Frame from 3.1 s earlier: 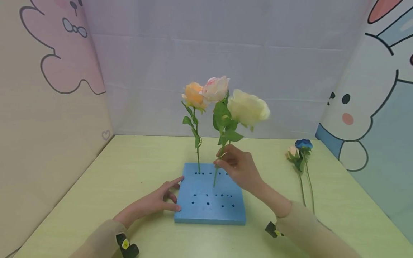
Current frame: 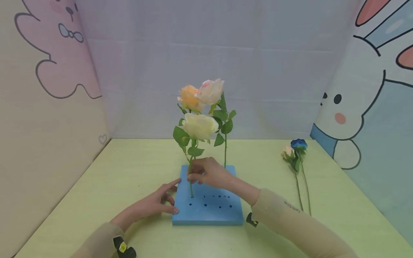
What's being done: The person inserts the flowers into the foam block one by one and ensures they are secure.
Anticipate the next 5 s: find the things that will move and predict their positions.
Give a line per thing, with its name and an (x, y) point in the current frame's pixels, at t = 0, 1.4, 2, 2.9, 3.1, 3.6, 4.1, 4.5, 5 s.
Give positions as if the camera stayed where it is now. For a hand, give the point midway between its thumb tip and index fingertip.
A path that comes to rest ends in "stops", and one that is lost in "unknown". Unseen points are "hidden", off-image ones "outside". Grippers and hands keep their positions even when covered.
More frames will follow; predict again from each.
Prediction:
small peach rose: (296, 178) (296, 178) (296, 178) (296, 178) (296, 178) (295, 180) (285, 179) (278, 178) (270, 153)
right hand: (188, 179) (247, 161) (282, 160) (294, 171) (294, 176) (294, 183) (285, 183) (279, 183) (269, 164)

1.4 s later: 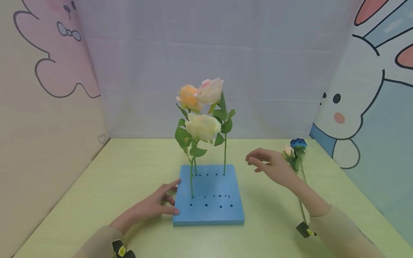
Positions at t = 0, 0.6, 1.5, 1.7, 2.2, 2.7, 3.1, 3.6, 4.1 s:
small peach rose: (296, 176) (296, 176) (296, 176) (296, 176) (295, 179) (285, 178) (278, 177) (270, 152) (259, 129)
right hand: (246, 161) (281, 159) (294, 170) (294, 175) (293, 183) (285, 183) (279, 183) (269, 163) (256, 148)

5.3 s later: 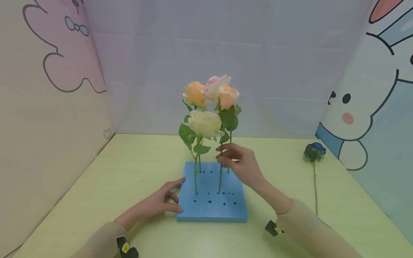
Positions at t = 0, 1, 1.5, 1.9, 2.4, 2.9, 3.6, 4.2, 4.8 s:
small peach rose: (223, 135) (220, 139) (219, 143) (217, 146) (219, 146) stops
right hand: (217, 155) (215, 159) (213, 164) (213, 167) stops

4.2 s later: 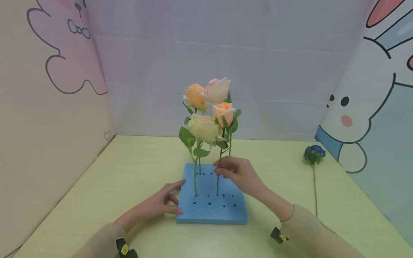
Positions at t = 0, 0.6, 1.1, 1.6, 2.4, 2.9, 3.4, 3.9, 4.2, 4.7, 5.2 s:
blue rose: (315, 175) (315, 175) (315, 175) (315, 175) (315, 175) (315, 175) (315, 175) (313, 174) (310, 174) (301, 174) (294, 175)
right hand: (214, 170) (214, 171) (226, 169) (260, 161) (307, 165) (313, 170) (313, 177) (310, 181) (306, 181) (302, 180) (296, 181)

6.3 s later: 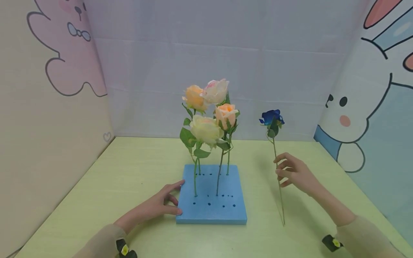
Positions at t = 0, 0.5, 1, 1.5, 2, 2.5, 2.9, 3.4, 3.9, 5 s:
blue rose: (276, 156) (266, 135) (250, 135) (241, 140) (237, 144) (238, 147) stops
right hand: (274, 166) (260, 154) (243, 155) (234, 157) (231, 162) (230, 164) (230, 167) stops

